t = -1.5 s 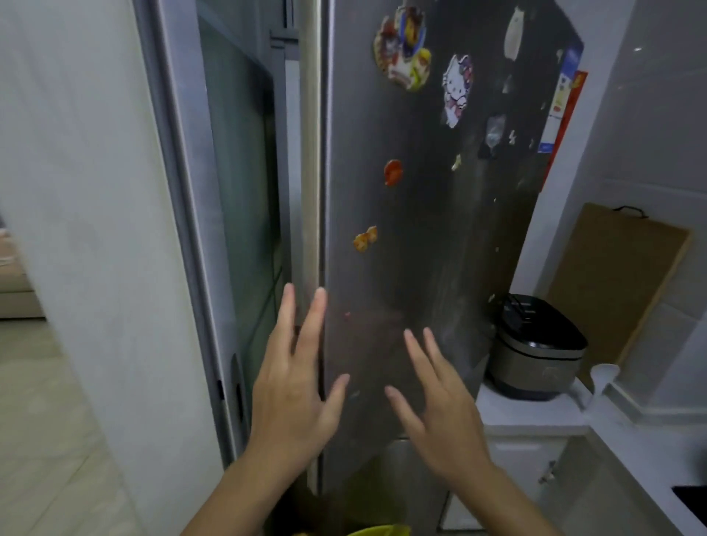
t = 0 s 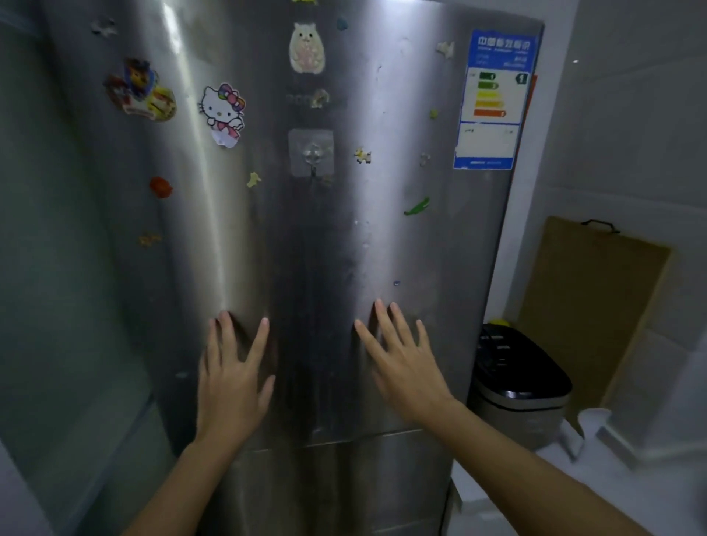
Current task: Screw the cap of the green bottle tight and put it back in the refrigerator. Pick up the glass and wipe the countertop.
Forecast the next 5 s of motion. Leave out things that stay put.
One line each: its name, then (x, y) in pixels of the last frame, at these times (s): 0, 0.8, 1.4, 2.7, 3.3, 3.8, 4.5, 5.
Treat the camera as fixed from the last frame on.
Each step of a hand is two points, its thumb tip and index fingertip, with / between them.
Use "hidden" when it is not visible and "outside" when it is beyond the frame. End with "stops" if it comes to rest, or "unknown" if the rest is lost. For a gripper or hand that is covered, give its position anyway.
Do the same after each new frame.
steel refrigerator door with stickers: (304, 227) (352, 255) hidden hidden hidden hidden hidden hidden
left hand: (270, 387)/(259, 322) (454, 463)/(449, 404) unknown
right hand: (377, 374)/(360, 318) (501, 506)/(490, 445) unknown

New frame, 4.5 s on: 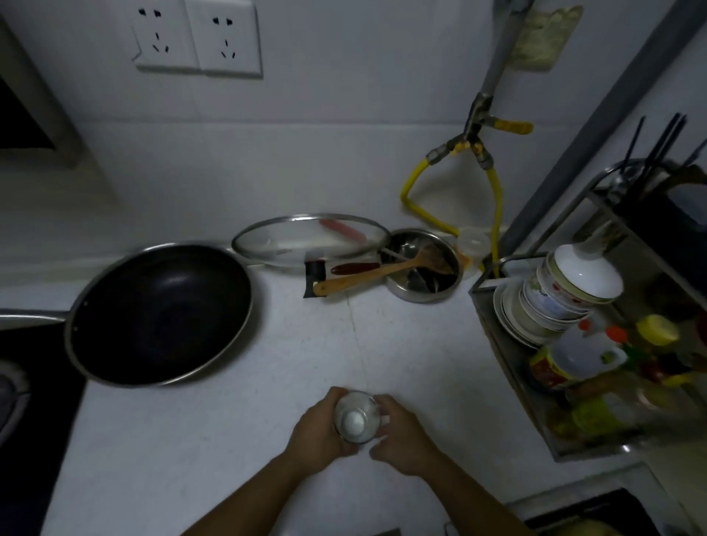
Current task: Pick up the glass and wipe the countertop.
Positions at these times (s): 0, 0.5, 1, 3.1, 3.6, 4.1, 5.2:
clear drinking glass: (357, 417) (297, 438) (140, 485) hidden hidden hidden (98, 497)
yellow cleaning cloth: outside outside outside outside outside outside (463, 463)
left hand: (370, 455)/(360, 400) (306, 474)/(295, 418) outside/(119, 468) outside outside outside (255, 530)/(259, 470)
right hand: (371, 457)/(369, 409) (307, 461)/(303, 418) outside/(228, 489) outside outside outside (459, 478)/(472, 481)

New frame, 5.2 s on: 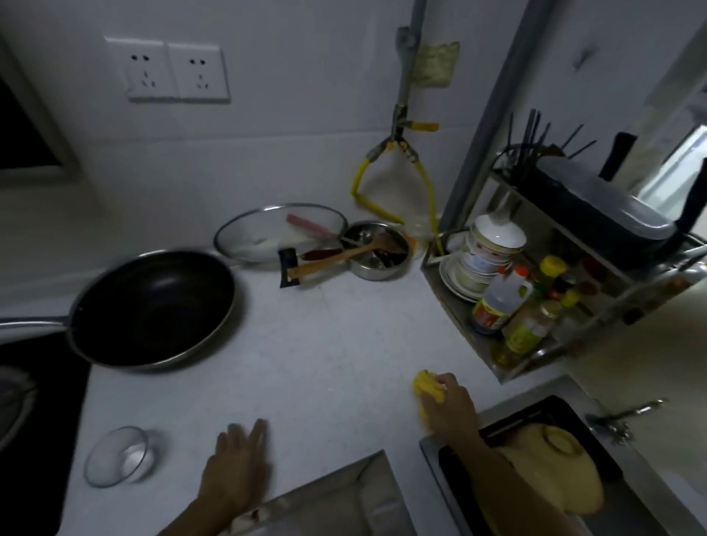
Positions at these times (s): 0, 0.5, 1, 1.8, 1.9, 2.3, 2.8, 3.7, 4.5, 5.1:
yellow cleaning cloth: (429, 390) (399, 383) (289, 365) (396, 340) (386, 340) (338, 379) (328, 385) (215, 408) (353, 367) (322, 402)
left hand: (264, 457)/(262, 414) (250, 464)/(256, 415) (253, 465)/(259, 413) (255, 466)/(241, 392) (254, 466)/(237, 388) (259, 466)/(225, 396) (258, 467)/(232, 402) (256, 455)/(189, 410) (229, 463)/(191, 422) (217, 451)/(206, 442)
right hand: (421, 387)/(432, 389) (382, 393)/(395, 392) (276, 386)/(275, 379) (390, 356)/(401, 331) (377, 352)/(386, 333) (326, 374)/(350, 354) (318, 411)/(333, 398) (223, 458)/(199, 400) (351, 393)/(352, 360) (340, 424)/(309, 400)

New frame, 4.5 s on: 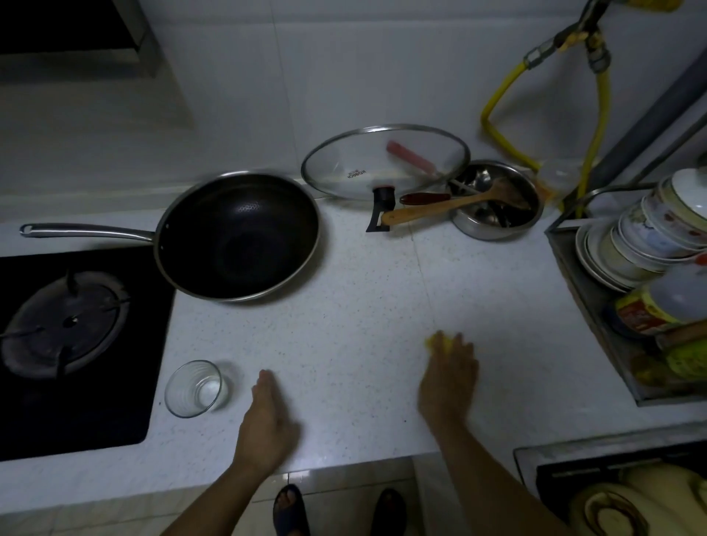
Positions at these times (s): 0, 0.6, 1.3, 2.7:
yellow cleaning cloth: (443, 346) (400, 378) (594, 373) (559, 449)
left hand: (296, 421)/(262, 369) (286, 409)/(275, 391) (300, 438)/(276, 384) (362, 350)/(364, 313)
right hand: (434, 374)/(442, 336) (417, 406)/(386, 373) (584, 389)/(604, 362) (528, 401)/(535, 379)

